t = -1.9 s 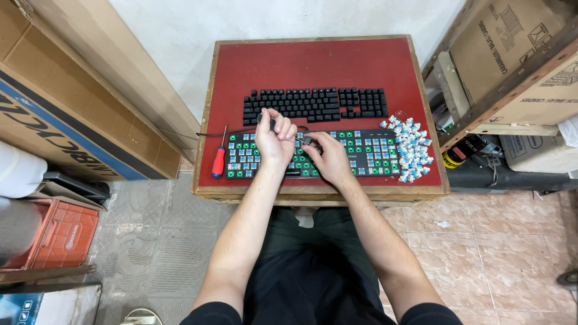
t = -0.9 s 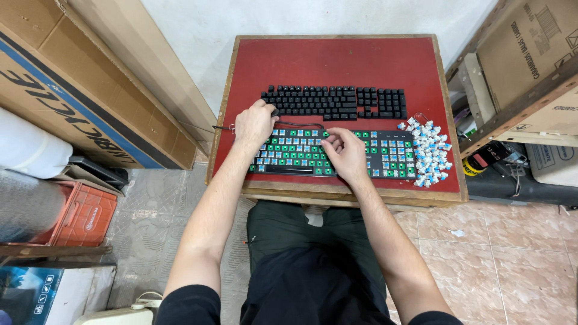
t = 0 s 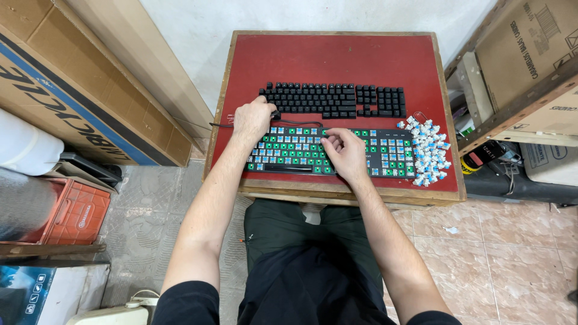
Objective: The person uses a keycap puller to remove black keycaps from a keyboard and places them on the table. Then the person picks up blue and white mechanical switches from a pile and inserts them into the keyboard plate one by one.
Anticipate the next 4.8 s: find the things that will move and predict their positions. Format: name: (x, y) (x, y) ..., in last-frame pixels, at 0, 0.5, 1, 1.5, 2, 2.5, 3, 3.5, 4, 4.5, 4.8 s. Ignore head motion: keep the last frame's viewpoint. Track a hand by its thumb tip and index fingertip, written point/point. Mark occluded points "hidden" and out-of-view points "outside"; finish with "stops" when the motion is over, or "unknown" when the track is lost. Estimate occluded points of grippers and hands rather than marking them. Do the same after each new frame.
black wire keycap puller: (233, 118) (279, 142) (271, 167) (273, 165) (286, 152) (294, 149) (284, 104) (285, 106) (250, 111) (247, 99) (252, 103)
black spacebar keycap: (288, 167) (288, 167) (282, 167) (285, 163) (305, 142) (314, 142) (298, 102) (298, 107) (298, 115) stops
left hand: (270, 117)/(273, 114) (288, 150)/(286, 142) (269, 173)/(272, 163) (267, 171)/(272, 158) (294, 156)/(294, 150) (301, 157)/(304, 148) (289, 117)/(290, 108) (283, 115)/(284, 108) (283, 118)/(285, 111) (247, 103)/(245, 103) (252, 107)/(249, 106)
right hand: (323, 140)/(326, 134) (309, 154)/(310, 149) (300, 171)/(307, 164) (300, 167)/(308, 159) (310, 153)/(313, 147) stops

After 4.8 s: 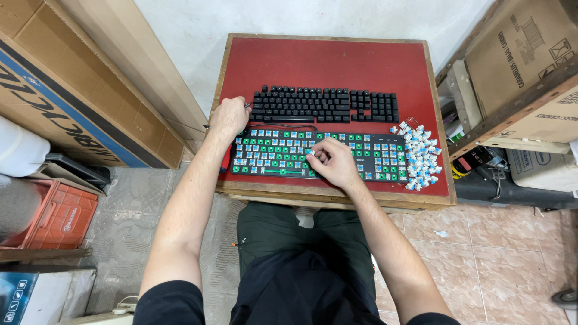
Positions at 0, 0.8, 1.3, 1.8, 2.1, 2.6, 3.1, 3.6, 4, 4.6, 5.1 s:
black wire keycap puller: (247, 107) (312, 140) (313, 139) (312, 141) (311, 143) (274, 125) (231, 94) (233, 91) (232, 96) stops
left hand: (247, 110)/(244, 109) (313, 139)/(310, 134) (316, 138)/(311, 135) (314, 139)/(309, 136) (315, 142)/(309, 139) (281, 122)/(281, 123) (232, 102)/(235, 97) (233, 110)/(236, 100) (315, 134)/(316, 128) (334, 159)/(334, 140) (334, 158)/(335, 140)
right hand: (309, 156)/(312, 153) (321, 147)/(323, 139) (401, 147)/(407, 142) (395, 149)/(398, 145) (336, 137)/(335, 137) (330, 140)/(333, 143) (331, 139)/(333, 142) (332, 140)/(333, 143) (334, 139)/(334, 143) (352, 130)/(351, 129) (413, 111)/(413, 108)

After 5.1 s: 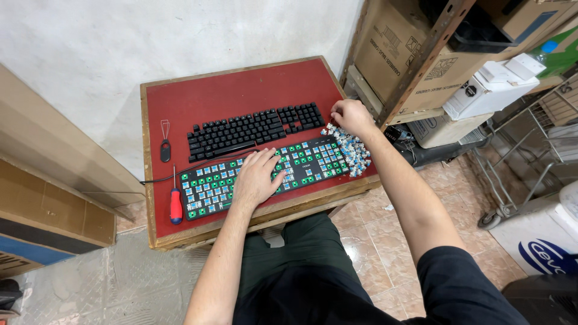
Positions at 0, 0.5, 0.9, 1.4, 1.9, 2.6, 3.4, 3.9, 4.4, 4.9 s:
small metal switch puller: (332, 118) (331, 113) (346, 110) (353, 135) (336, 139) (331, 142) (333, 144) (355, 131) (344, 135) (326, 145)
blue and white switch: hidden hidden hidden hidden hidden hidden (332, 146) (353, 132) hidden hidden
left hand: (284, 173)/(279, 157) (284, 172)/(279, 157) (284, 172)/(279, 156) (289, 170)/(285, 152) (327, 167)/(321, 152) stops
right hand: (333, 114)/(333, 112) (331, 109)/(329, 108) (349, 113)/(347, 111) (352, 142)/(358, 145) (339, 145)/(333, 138) (334, 148)/(332, 141) (335, 147)/(335, 143) (355, 136)/(357, 130) (344, 140)/(341, 133) (327, 151)/(326, 144)

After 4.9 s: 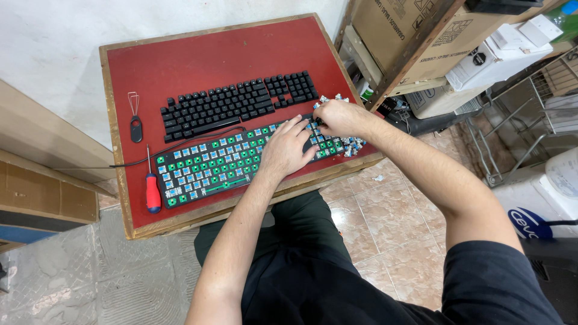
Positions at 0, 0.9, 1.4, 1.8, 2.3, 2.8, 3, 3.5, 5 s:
small metal switch puller: (319, 121) (354, 116) (329, 126) (329, 128) (339, 101) (335, 92) (331, 104) (321, 129) (328, 121)
blue and white switch: (317, 125) (351, 117) hidden hidden hidden hidden hidden hidden hidden
blue and white switch: hidden hidden hidden (328, 130) (335, 103) hidden hidden hidden hidden
right hand: (320, 128)/(318, 120) (354, 123)/(352, 113) (331, 132)/(329, 123) (329, 132)/(332, 127) (337, 107)/(337, 97) (333, 99)/(332, 90) (329, 109)/(328, 100) (322, 134)/(318, 125) (327, 128)/(324, 119)

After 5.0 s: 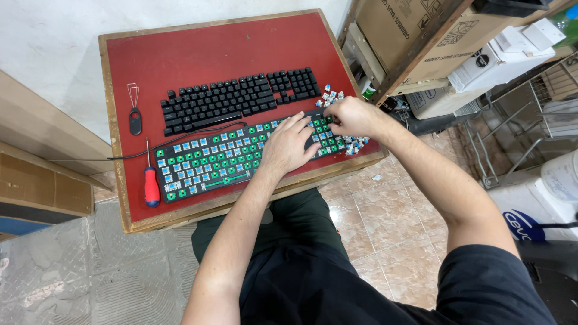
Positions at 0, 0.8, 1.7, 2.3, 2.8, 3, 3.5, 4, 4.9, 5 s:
small metal switch puller: (331, 118) (332, 133) (342, 88) (314, 121) (313, 125) (315, 123) (309, 121) (321, 116) (325, 115) (323, 127)
blue and white switch: hidden hidden hidden hidden hidden hidden (308, 125) (317, 115) hidden hidden
right hand: (330, 125)/(327, 116) (335, 138)/(337, 133) (338, 94)/(338, 84) (316, 127)/(315, 120) (317, 129)/(320, 125) (317, 126)/(315, 121) (314, 126)/(312, 120) (321, 118)/(319, 112) (324, 121)/(321, 112) (325, 134)/(320, 124)

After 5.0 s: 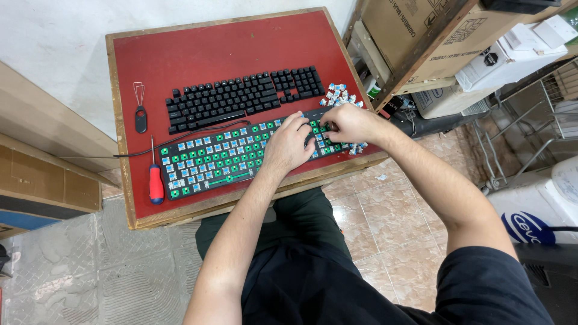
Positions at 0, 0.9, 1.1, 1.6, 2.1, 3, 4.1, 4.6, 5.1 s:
small metal switch puller: (326, 126) (328, 136) (330, 127) (323, 100) (322, 133) (349, 98) (324, 140) (340, 124) (349, 106)
blue and white switch: hidden (325, 137) (325, 127) (322, 102) hidden hidden hidden hidden hidden
blue and white switch: hidden hidden hidden hidden (320, 136) (344, 99) hidden hidden hidden
blue and white switch: hidden hidden hidden hidden hidden hidden (322, 145) (335, 124) (345, 107)
right hand: (327, 133)/(323, 124) (328, 141)/(329, 133) (329, 130)/(326, 123) (321, 108)/(320, 99) (324, 140)/(321, 131) (345, 103)/(344, 93) (326, 148)/(323, 138) (338, 127)/(335, 121) (347, 113)/(343, 99)

